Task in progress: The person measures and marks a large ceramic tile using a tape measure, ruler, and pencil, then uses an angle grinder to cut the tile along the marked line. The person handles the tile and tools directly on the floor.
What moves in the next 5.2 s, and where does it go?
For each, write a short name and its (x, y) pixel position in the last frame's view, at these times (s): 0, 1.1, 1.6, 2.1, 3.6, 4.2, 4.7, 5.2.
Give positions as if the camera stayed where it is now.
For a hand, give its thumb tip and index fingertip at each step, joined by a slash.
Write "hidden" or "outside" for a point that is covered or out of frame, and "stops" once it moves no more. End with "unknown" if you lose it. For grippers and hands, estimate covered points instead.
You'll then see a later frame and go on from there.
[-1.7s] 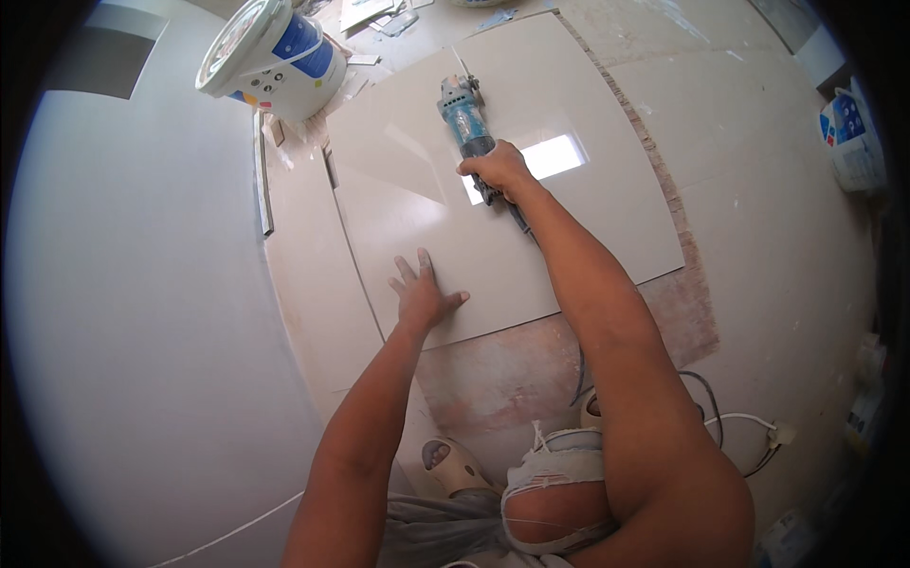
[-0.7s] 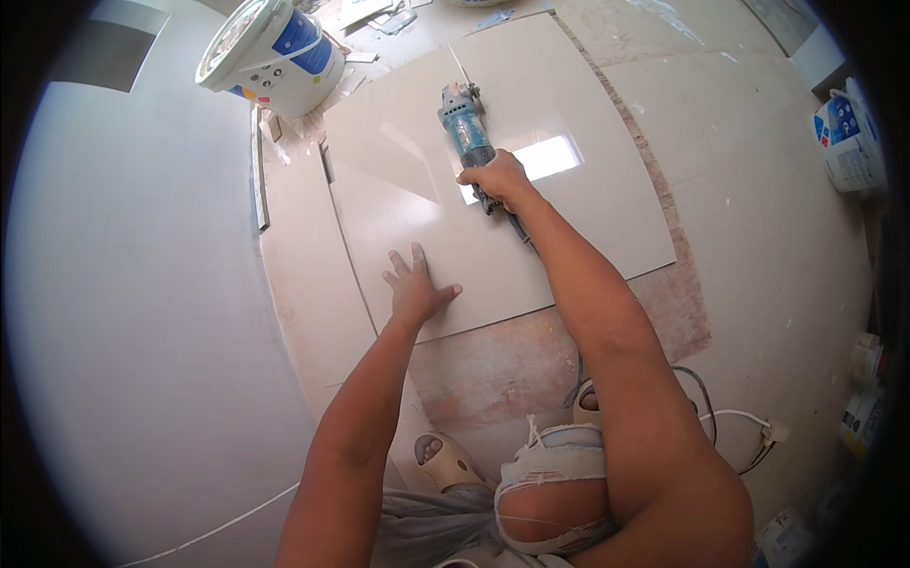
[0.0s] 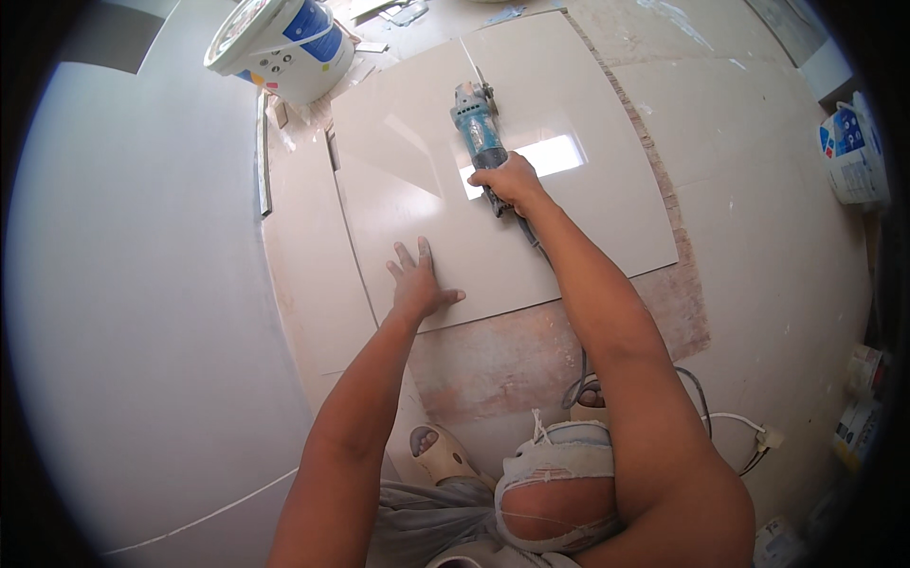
teal angle grinder: (482, 138) (487, 148) (488, 153) (490, 156) (496, 174) (496, 174) (495, 178) (491, 157)
right hand: (473, 181)/(499, 174) (478, 193)/(502, 184) (479, 199)/(502, 191) (481, 205)/(505, 195) (486, 222)/(507, 211) (487, 223)/(509, 212) (488, 226)/(510, 213) (483, 203)/(505, 194)

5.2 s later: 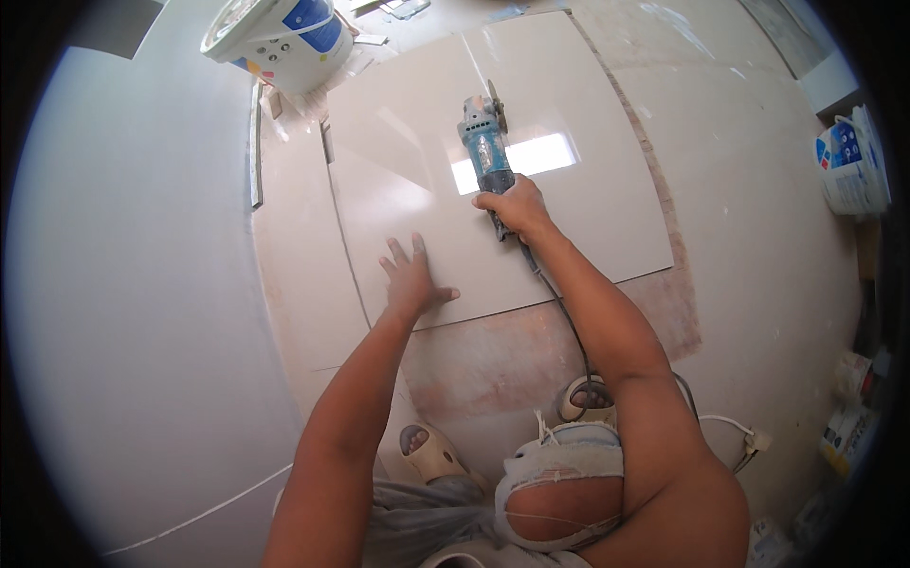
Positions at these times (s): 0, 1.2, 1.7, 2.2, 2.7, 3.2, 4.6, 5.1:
teal angle grinder: (488, 155) (456, 74) (449, 58) (447, 53) (448, 51) (448, 52) (450, 59) (452, 61)
right hand: (478, 201)/(500, 192) (444, 110)/(461, 115) (439, 89)/(454, 93) (435, 83)/(453, 89) (435, 82)/(453, 87) (435, 82)/(453, 87) (440, 91)/(455, 97) (442, 92)/(456, 98)

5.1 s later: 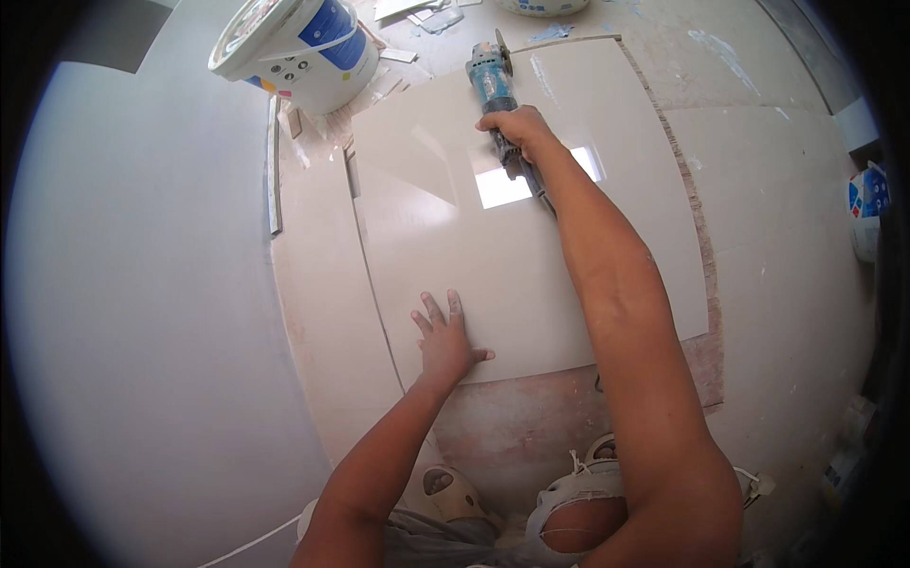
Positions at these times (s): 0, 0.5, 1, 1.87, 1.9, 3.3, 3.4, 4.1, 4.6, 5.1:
teal angle grinder: (493, 89) (496, 94) (496, 96) (498, 102) (498, 102) (500, 113) (501, 113) (504, 118) (504, 122) (506, 126)
right hand: (482, 125)/(496, 130) (483, 132)/(497, 136) (483, 131)/(498, 136) (485, 141)/(500, 144) (486, 141)/(500, 144) (489, 154)/(504, 156) (490, 155)/(505, 157) (491, 160)/(506, 162) (492, 164)/(507, 166) (494, 167)/(508, 169)

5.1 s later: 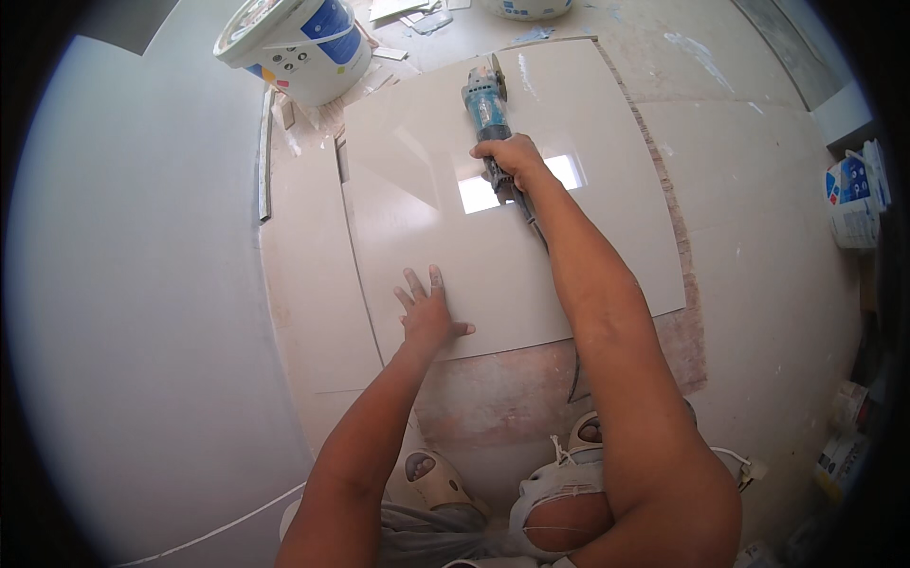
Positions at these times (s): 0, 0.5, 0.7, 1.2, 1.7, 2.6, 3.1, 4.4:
teal angle grinder: (488, 116) (487, 119) (488, 120) (487, 121) (491, 123) (490, 129) (487, 133) (495, 141)
right hand: (476, 154)/(489, 157) (477, 156)/(490, 160) (476, 157)/(488, 160) (474, 158)/(491, 161) (478, 161)/(491, 164) (479, 167)/(494, 170) (472, 172)/(492, 174) (485, 180)/(497, 183)

